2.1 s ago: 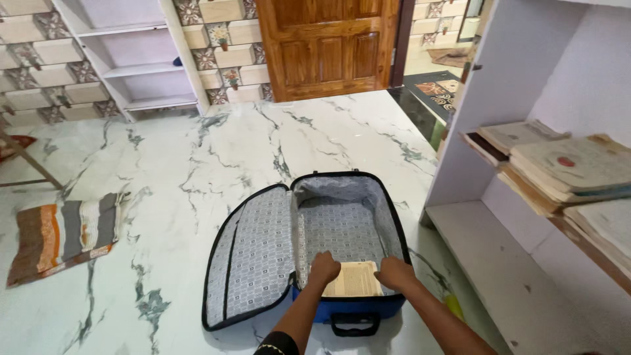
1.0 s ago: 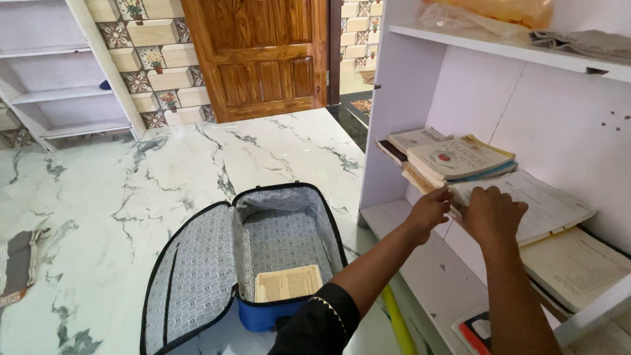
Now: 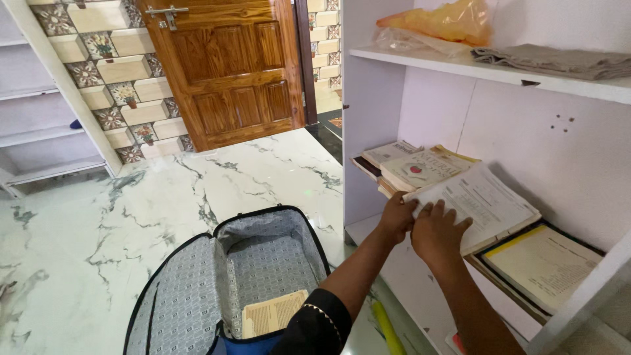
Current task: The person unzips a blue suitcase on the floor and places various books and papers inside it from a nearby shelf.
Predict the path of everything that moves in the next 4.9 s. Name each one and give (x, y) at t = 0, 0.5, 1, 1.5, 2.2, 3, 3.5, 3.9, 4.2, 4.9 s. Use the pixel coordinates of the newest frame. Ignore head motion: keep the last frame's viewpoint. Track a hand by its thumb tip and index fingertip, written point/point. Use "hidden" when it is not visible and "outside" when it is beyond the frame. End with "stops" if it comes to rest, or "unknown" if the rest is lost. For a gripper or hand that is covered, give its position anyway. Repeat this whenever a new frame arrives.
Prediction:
stack of white printed papers: (476, 205) (345, 186) (285, 219) (272, 228) (258, 257) (267, 278) stops
left hand: (416, 201)/(416, 195) (301, 208)/(299, 204) (259, 245)/(255, 245) (243, 259)/(256, 259) (232, 264)/(227, 260) (236, 287)/(232, 290) (245, 296)/(241, 293) (251, 303)/(232, 294) (245, 305)/(231, 298) (247, 308)/(245, 300)
right hand: (418, 226)/(433, 204) (345, 227)/(372, 198) (296, 248)/(296, 244) (291, 254)/(292, 241) (284, 269)/(286, 261) (286, 285)/(288, 277) (288, 274)/(291, 264) (284, 283)/(288, 275) (285, 283)/(287, 274) (286, 289)/(296, 276)

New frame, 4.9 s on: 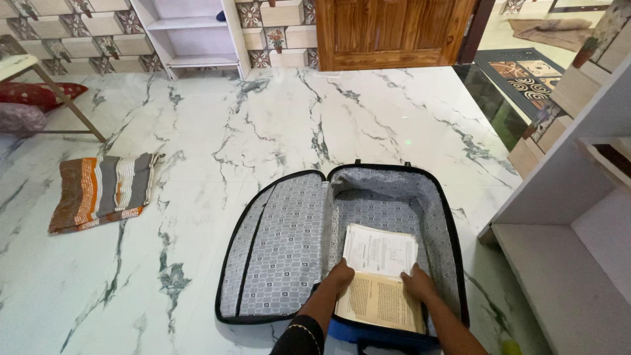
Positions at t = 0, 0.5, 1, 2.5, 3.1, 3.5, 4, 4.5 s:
Natural Foods book: outside outside outside outside (508, 245) (410, 230) (374, 206) (385, 235)
left hand: (350, 271)/(347, 258) (347, 264)/(351, 245) (467, 296)/(472, 291) outside (466, 190)/(474, 208) (375, 215)/(375, 202) (351, 220)/(333, 200) (344, 240)/(345, 234)
right hand: (399, 270)/(414, 259) (402, 279)/(418, 260) (474, 338)/(481, 313) outside outside (477, 296)/(466, 277) (398, 251)/(393, 251) (419, 254)/(418, 244)

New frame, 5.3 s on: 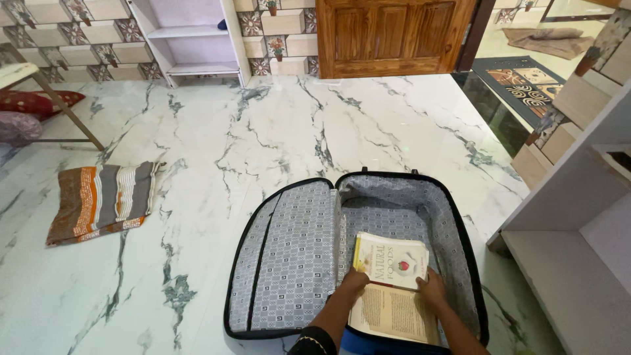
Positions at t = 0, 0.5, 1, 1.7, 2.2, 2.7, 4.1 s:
Natural Foods book: (391, 262) (390, 265) (389, 269) (403, 285) stops
light blue Hindi book: outside outside outside outside outside outside (624, 287)
left hand: (367, 277)/(362, 264) (368, 273)/(358, 266) (363, 277)/(352, 271) (390, 292)/(389, 276) (597, 305)/(614, 285) outside (550, 224)/(578, 250)
right hand: (414, 273)/(422, 261) (411, 284)/(415, 274) (411, 288)/(419, 270) (436, 317)/(438, 306) outside outside outside

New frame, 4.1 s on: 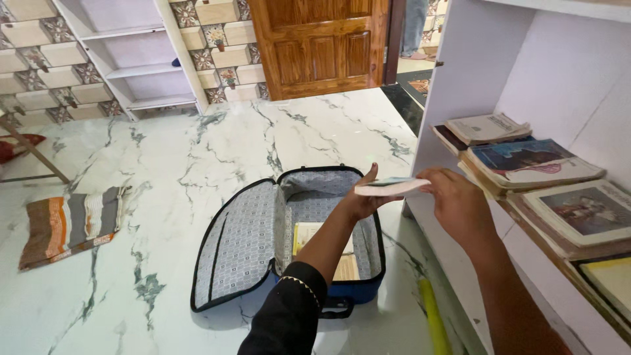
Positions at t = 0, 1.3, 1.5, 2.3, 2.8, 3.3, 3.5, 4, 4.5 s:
light blue Hindi book: (392, 184) (325, 219) (322, 231) (318, 239) (322, 240) (320, 245) stops
dark blue and white illustrated book: (530, 161) (530, 161) (530, 161) (530, 161) (530, 161) (530, 161) (530, 161) (529, 159) (497, 165)
left hand: (373, 164)/(397, 180) (293, 222)/(295, 222) (291, 241)/(294, 241) (299, 255)/(293, 252) (303, 261)/(297, 242) (361, 244)/(368, 239) (408, 220)/(418, 214) (474, 195)/(488, 165) (456, 165)/(459, 171)
right hand: (426, 187)/(424, 177) (350, 231)/(356, 226) (345, 237)/(346, 229) (343, 249)/(345, 239) (346, 261)/(350, 250) (376, 233)/(379, 218) (425, 204)/(433, 194) (493, 180)/(497, 175) (476, 183)/(476, 185)

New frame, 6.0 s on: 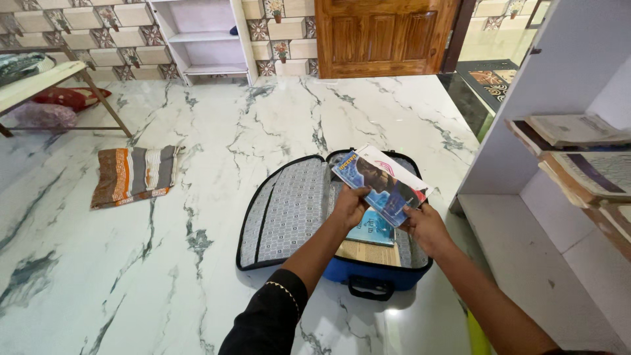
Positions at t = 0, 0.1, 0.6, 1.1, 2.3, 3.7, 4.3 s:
dark blue and white illustrated book: (381, 183) (381, 185) (375, 212) (365, 221) stops
Quantum Healing book: (599, 173) (599, 173) (599, 173) (599, 173) (599, 173) (627, 174) (601, 162)
left hand: (368, 187)/(361, 175) (360, 187)/(358, 177) (341, 213)/(345, 206) (335, 219)/(336, 212) (347, 231)/(344, 211) (563, 165)/(566, 154) (582, 152)/(570, 131)
right hand: (406, 206)/(402, 204) (406, 209)/(403, 206) (401, 213)/(400, 210) (381, 227)/(385, 209) (375, 236)/(390, 227) (596, 190)/(598, 182) (593, 181)/(613, 163)

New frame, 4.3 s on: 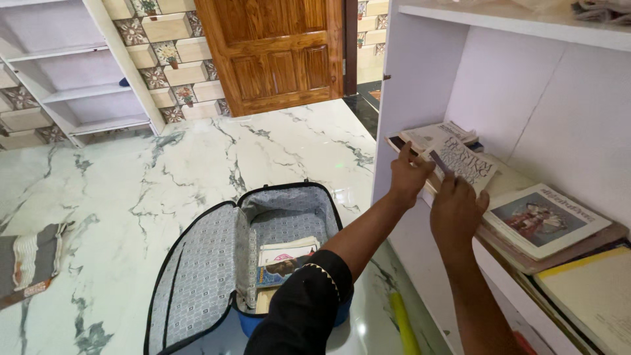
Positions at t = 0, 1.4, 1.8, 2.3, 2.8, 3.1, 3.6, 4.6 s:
Quantum Healing book: (457, 166) (259, 217) (254, 211) (266, 210) (275, 219) (275, 225) (269, 223) (250, 222)
left hand: (432, 165)/(420, 147) (246, 227)/(234, 214) (221, 215)/(226, 212) (238, 232)/(236, 217) (252, 238)/(251, 222) (253, 235)/(255, 221) (264, 237)/(264, 231) (301, 276)/(309, 261)
right hand: (442, 191)/(451, 173) (299, 238)/(291, 247) (278, 241)/(277, 239) (291, 221)/(292, 212) (301, 228)/(301, 222) (299, 237)/(299, 235) (281, 248)/(283, 243) (311, 253)/(317, 244)

